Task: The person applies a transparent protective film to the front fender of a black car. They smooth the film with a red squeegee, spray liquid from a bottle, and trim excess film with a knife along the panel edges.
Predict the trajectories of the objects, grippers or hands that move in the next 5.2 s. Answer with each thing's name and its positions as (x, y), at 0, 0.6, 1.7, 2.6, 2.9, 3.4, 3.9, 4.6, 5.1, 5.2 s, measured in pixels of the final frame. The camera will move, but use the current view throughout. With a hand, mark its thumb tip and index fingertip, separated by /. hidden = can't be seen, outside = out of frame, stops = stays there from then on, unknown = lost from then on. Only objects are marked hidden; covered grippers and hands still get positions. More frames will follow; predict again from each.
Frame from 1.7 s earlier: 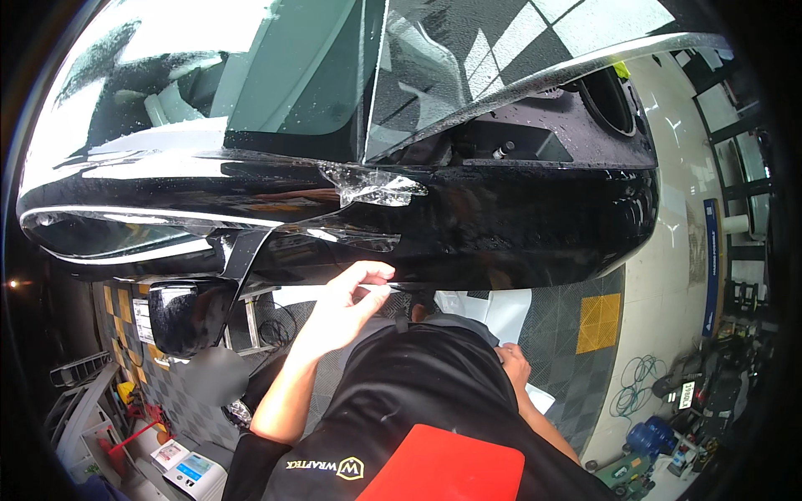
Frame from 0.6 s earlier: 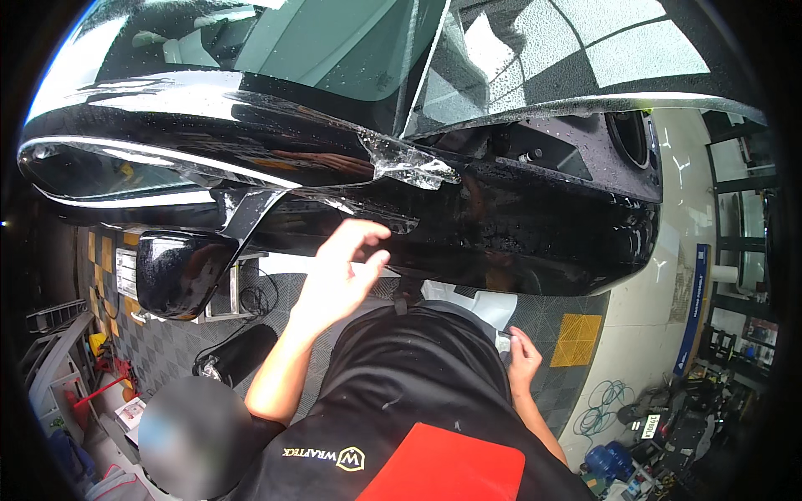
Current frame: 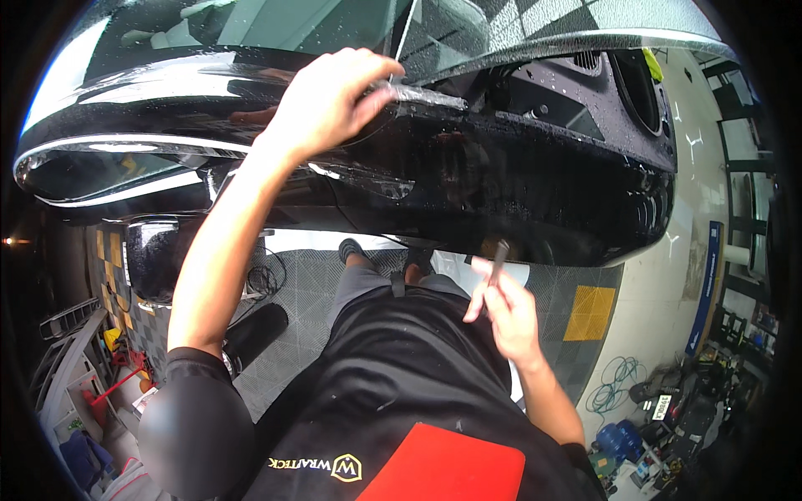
slim metal knife: (496, 266) (458, 127) (453, 110) (468, 112) (468, 115) (466, 117) (466, 139) (438, 121) (372, 92) (368, 88)
small clear film scrap: (420, 96) (427, 90) (428, 96) (445, 102) (444, 111) (444, 108) (453, 104) (421, 88) (406, 76) (405, 75)
left hand: (385, 96)/(394, 72) (398, 76)/(391, 70) (396, 76)/(396, 76) (421, 96)/(416, 90) (426, 88)/(424, 90) (425, 90)/(424, 90) (429, 93)/(426, 91) (371, 64)/(373, 61) (370, 53)/(377, 60) (371, 52)/(378, 61)
right hand: (484, 291)/(472, 267) (482, 147)/(480, 131) (470, 129)/(469, 115) (487, 128)/(485, 112) (485, 131)/(484, 118) (485, 136)/(484, 121) (494, 163)/(495, 149) (461, 140)/(462, 128) (396, 115)/(399, 103) (391, 110)/(393, 97)

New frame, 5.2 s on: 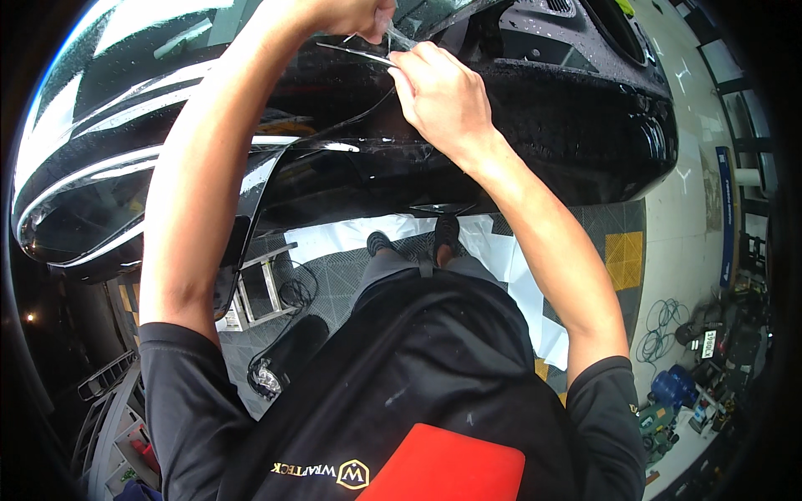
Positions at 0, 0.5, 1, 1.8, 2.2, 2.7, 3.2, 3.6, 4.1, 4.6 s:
slim metal knife: (368, 56) (377, 57) (410, 66) (448, 80) (489, 107) (464, 75) (437, 75) (439, 71) (511, 69) (507, 150)
small clear film scrap: (401, 38) (403, 37) (417, 46) (424, 51) (426, 59) (412, 44) (422, 49) (421, 44) (472, 40) hidden
left hand: (362, 25)/(371, 33) (361, 25)/(370, 33) (364, 18)/(375, 29) (385, 20)/(380, 21) (394, 45)/(388, 33) (397, 44)/(388, 35) (397, 38)/(390, 30) (406, 34)/(394, 29) (442, 47)/(432, 34) (384, 131)/(385, 95)
right hand: (395, 72)/(395, 60) (402, 74)/(402, 62) (434, 83)/(435, 71) (474, 97)/(472, 85) (478, 115)/(482, 99) (454, 92)/(455, 48) (462, 93)/(456, 71) (469, 85)/(459, 64) (533, 87)/(525, 65) (516, 164)/(499, 136)

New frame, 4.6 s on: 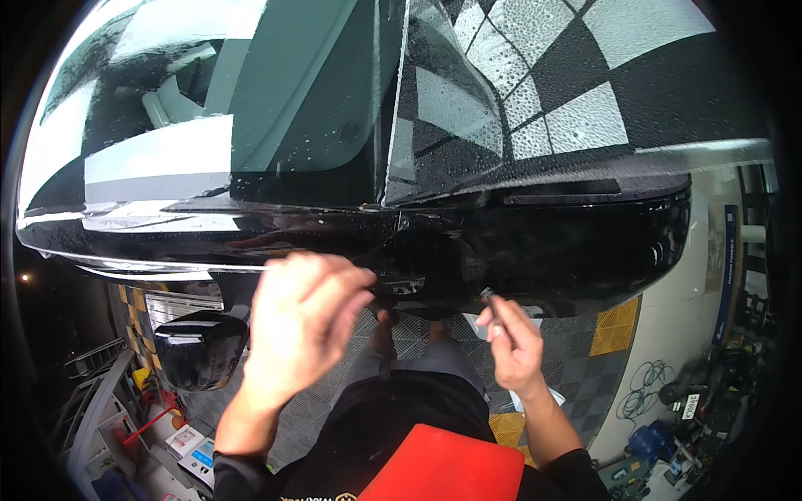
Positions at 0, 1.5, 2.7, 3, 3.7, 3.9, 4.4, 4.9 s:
slim metal knife: (494, 309) (436, 203) (492, 379) hidden hidden hidden hidden hidden
transparent protective film sheet: (395, 284) (395, 284) (395, 284) (395, 284) (395, 284) (395, 284) (395, 284) (387, 255)
left hand: (370, 307)/(374, 275) (367, 208)/(371, 207) (389, 344)/(392, 331) (367, 354)/(370, 341) (369, 373)/(374, 355) (374, 373)/(379, 354) (391, 285)/(383, 265) (379, 260)/(384, 262)
right hand: (500, 323)/(489, 296) (428, 211)/(433, 199) (485, 383)/(485, 381) (470, 408)/(469, 402) (469, 406)/(466, 404) (467, 401)/(468, 400) (457, 246)/(462, 221) (424, 195)/(431, 196)

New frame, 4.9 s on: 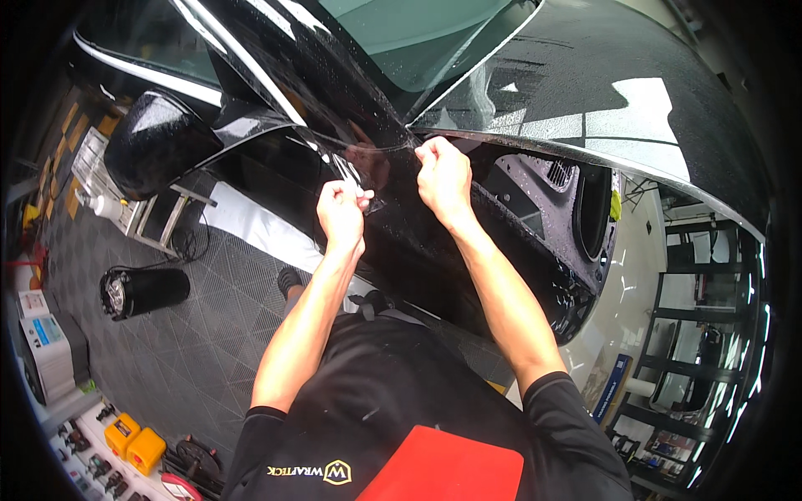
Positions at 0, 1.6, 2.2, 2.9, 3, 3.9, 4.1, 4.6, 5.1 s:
transparent protective film sheet: (370, 173) (379, 175) (395, 176) (391, 175) (391, 177) (377, 171) (378, 159) (383, 151) (371, 171)
left hand: (351, 182)/(353, 186) (352, 182)/(363, 191) (362, 185)/(369, 194) (369, 187)/(373, 202) (369, 193)/(373, 209) (325, 158)/(331, 158) (322, 156)/(325, 156) (318, 146)/(326, 150) (316, 155)/(329, 166)
right hand: (424, 148)/(426, 153) (419, 142)/(422, 159) (427, 144)/(430, 159) (426, 145)/(425, 145) (427, 149)/(425, 149) (415, 140)/(416, 140) (414, 136)/(414, 137) (415, 134)/(418, 137) (417, 130)/(422, 137)

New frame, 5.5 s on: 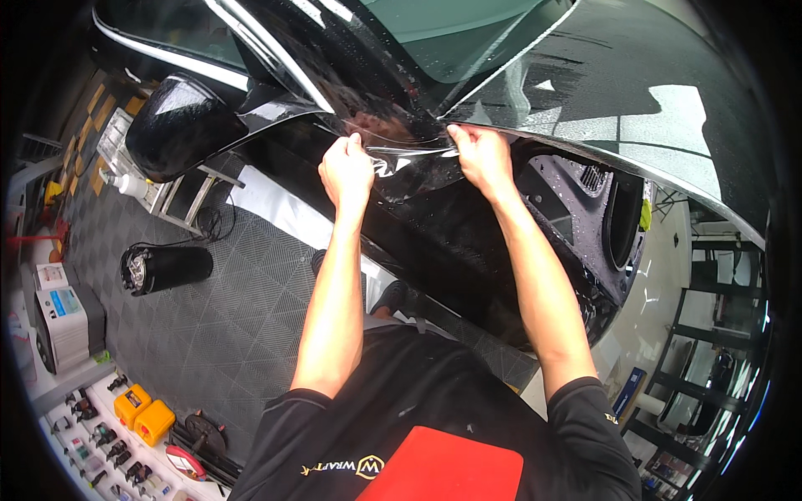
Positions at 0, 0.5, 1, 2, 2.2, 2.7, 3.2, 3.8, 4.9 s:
white spray bottle: (129, 184) (129, 184) (129, 184) (129, 184) (129, 184) (129, 184) (131, 186) (121, 200) (355, 299)
left hand: (355, 136)/(356, 151) (351, 134)/(360, 154) (351, 141)/(346, 160) (155, 207)/(156, 216) (124, 183)/(113, 199) (116, 180)/(110, 191) (147, 179)/(143, 195) (129, 216)/(126, 214) (353, 277)/(349, 271)
right hand: (449, 126)/(453, 131) (447, 128)/(445, 127) (441, 130)/(446, 129) (532, 247)/(543, 258) (460, 310)/(475, 322) (403, 320)/(411, 325) (383, 339)/(385, 346) (233, 268)/(240, 254) (345, 315)/(354, 285)

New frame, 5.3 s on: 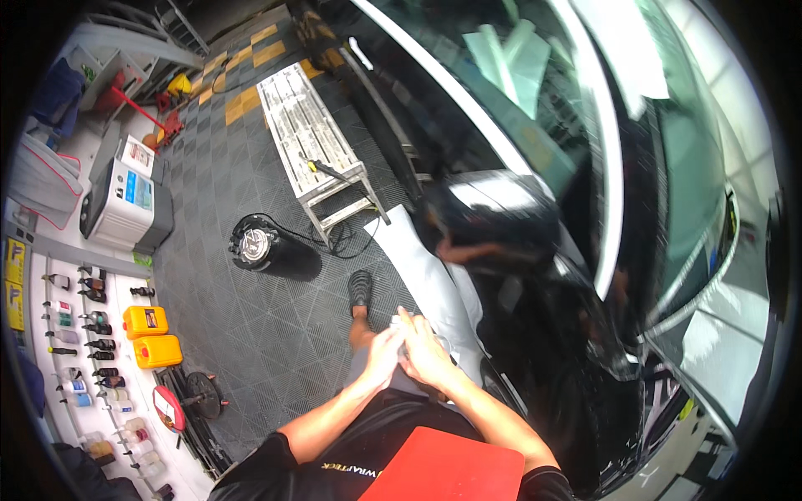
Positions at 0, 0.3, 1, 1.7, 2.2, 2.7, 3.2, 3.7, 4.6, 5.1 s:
transparent protective film sheet: (610, 344) (610, 344) (610, 344) (610, 344) (622, 350) (627, 363) (638, 373) (643, 363) (637, 367) (637, 359)
white spray bottle: (401, 336) (284, 193) (287, 152) (306, 175) stops
yellow-handled spray wand with hose: (322, 168) (322, 168) (350, 211) (510, 459) (564, 451) (595, 432) (616, 410) (598, 409) (579, 435) (574, 394)
left hand: (401, 328)/(410, 329) (280, 217)/(289, 225) (287, 148)/(285, 153) (488, 375)/(491, 364) (603, 347)/(602, 351) (605, 349)/(606, 362) (619, 375)/(620, 372) (623, 366)/(626, 364) (620, 379)/(625, 368) (635, 390)/(639, 381)
right hand: (404, 354)/(401, 313) (356, 221)/(363, 218) (341, 217)/(359, 211) (484, 463)/(512, 452) (547, 457)/(564, 440) (582, 440)/(590, 416) (606, 419)/(608, 393) (586, 415)/(594, 388) (567, 438)/(580, 413) (560, 404)/(582, 388)

